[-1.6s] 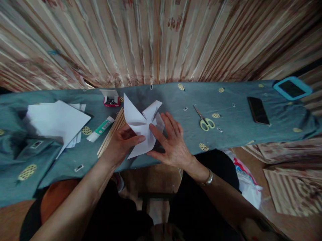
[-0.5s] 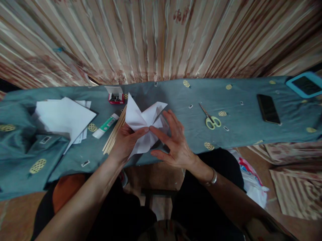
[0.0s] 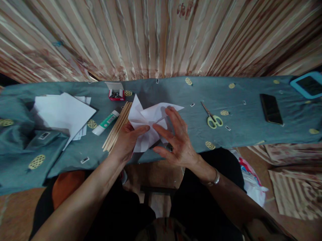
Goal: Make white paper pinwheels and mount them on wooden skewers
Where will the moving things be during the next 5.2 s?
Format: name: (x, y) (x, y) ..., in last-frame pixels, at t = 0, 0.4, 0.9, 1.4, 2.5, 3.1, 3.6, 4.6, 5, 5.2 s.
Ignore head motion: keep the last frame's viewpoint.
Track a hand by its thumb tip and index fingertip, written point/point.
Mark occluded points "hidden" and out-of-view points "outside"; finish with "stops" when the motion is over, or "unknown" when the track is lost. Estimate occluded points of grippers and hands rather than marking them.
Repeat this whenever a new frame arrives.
white paper pinwheel: (150, 125) (150, 124) (153, 126) (157, 130) (158, 132) (156, 130) (155, 128) stops
left hand: (154, 126)/(150, 116) (151, 125)/(148, 116) (155, 128)/(153, 121) (158, 131)/(155, 124) (160, 133)/(157, 126) (158, 130)/(155, 125) (154, 127)/(153, 121) stops
right hand: (153, 149)/(151, 126) (170, 127)/(170, 118) (167, 129)/(163, 125) (161, 133)/(162, 131) (158, 136)/(162, 134) (158, 136)/(160, 132) (165, 128)/(165, 130) (167, 131)/(162, 134) (166, 133)/(167, 121) (167, 131)/(169, 121)

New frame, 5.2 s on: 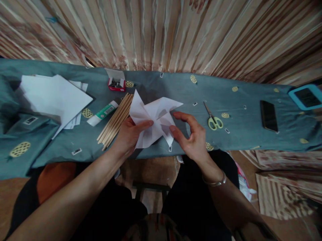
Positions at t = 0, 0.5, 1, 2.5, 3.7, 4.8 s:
white paper pinwheel: (155, 122) (156, 122) (152, 121) outside outside (113, 93)
left hand: (155, 122)/(153, 116) (156, 123)/(155, 118) (154, 122)/(151, 115) outside (0, 57)/(2, 59) (117, 95)/(113, 93)
right hand: (169, 127)/(171, 117) (169, 128)/(170, 116) (176, 118)/(177, 113) (114, 83)/(116, 86) unknown

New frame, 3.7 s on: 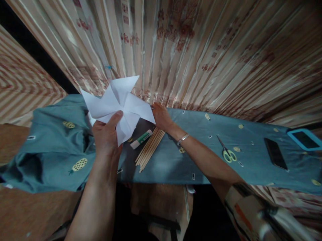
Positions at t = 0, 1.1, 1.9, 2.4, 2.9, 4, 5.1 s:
white paper pinwheel: (121, 109) (166, 129) (167, 132) (167, 133) (166, 133) (170, 138) (179, 149)
small metal thumbtack: hidden (186, 138) (183, 142) (182, 141) hidden hidden (181, 151)
left hand: (125, 111)/(118, 109) (170, 131)/(165, 129) (171, 134)/(166, 130) (171, 134)/(166, 130) (170, 133)/(166, 129) (173, 139)/(168, 135) (183, 150)/(177, 144)

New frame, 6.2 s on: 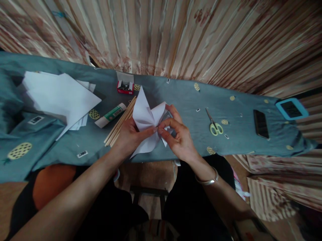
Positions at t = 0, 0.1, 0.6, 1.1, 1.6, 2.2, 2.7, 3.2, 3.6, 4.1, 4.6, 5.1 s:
white paper pinwheel: (154, 125) (155, 125) (155, 124) (155, 124) (156, 125) (156, 124) (156, 123) (157, 124) (157, 124) (157, 126) (158, 125) (177, 114)
small metal thumbtack: (157, 128) (158, 128) (157, 126) (157, 126) (158, 127) (157, 126) (157, 125) (157, 125) (157, 126) (158, 127) (159, 126) (179, 115)
left hand: (160, 128)/(155, 122) (161, 129)/(155, 123) (160, 127)/(154, 122) (160, 127)/(154, 122) (163, 127)/(156, 122) (161, 127)/(155, 119) (160, 127)/(154, 118) (160, 127)/(155, 119) (160, 127)/(155, 119) (161, 127)/(155, 121) (158, 125)/(155, 120) (137, 118)/(137, 119)
right hand: (159, 130)/(158, 131) (159, 130)/(158, 131) (158, 127)/(169, 109) (157, 127)/(173, 104) (158, 127)/(171, 105) (158, 126)/(170, 106) (158, 126)/(168, 107) (158, 126)/(167, 109) (158, 127)/(166, 110) (158, 126)/(167, 110) (162, 124)/(171, 109) (180, 115)/(191, 101)

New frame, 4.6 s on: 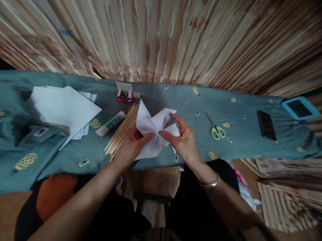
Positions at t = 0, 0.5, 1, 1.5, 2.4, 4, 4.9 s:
white paper pinwheel: (156, 132) (176, 120) (178, 120) (177, 126) (160, 149) (178, 152) (176, 155)
small metal thumbtack: (158, 133) (178, 120) (180, 122) hidden hidden hidden hidden
wooden skewer: hidden hidden (139, 119) (136, 132) (145, 134) (164, 144) (167, 143)
left hand: (156, 132)/(153, 127) (137, 126)/(137, 126) (136, 127)/(137, 129) (142, 128)/(145, 126) (150, 123)/(157, 133) (157, 147)/(162, 149) (161, 149)/(164, 149)
right hand: (161, 132)/(170, 115) (179, 121)/(189, 106) (181, 123)/(191, 107) (180, 130)/(196, 106) (165, 153)/(176, 115) (192, 147)/(185, 140) (194, 151)/(184, 142)

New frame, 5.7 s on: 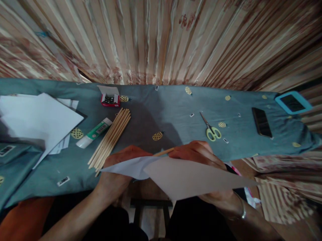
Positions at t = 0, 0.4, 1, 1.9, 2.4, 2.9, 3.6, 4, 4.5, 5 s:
white paper pinwheel: (164, 172) (164, 171) (169, 164) (166, 149) (165, 150) (164, 152) stops
wooden skewer: (155, 155) (155, 155) (146, 156) (152, 182) (155, 197) (160, 198) (161, 191) stops
left hand: (149, 162)/(151, 162) (148, 162)/(151, 161) (143, 157)/(150, 156) (155, 166)/(154, 171) (168, 178)/(163, 166) (170, 184)/(167, 169) (172, 183)/(173, 184) stops
right hand: (181, 173)/(168, 157) (183, 173)/(172, 158) (177, 158)/(172, 152) (170, 146)/(167, 143) (167, 147)/(167, 144) (166, 149)/(168, 147) (167, 150)/(166, 144) stops

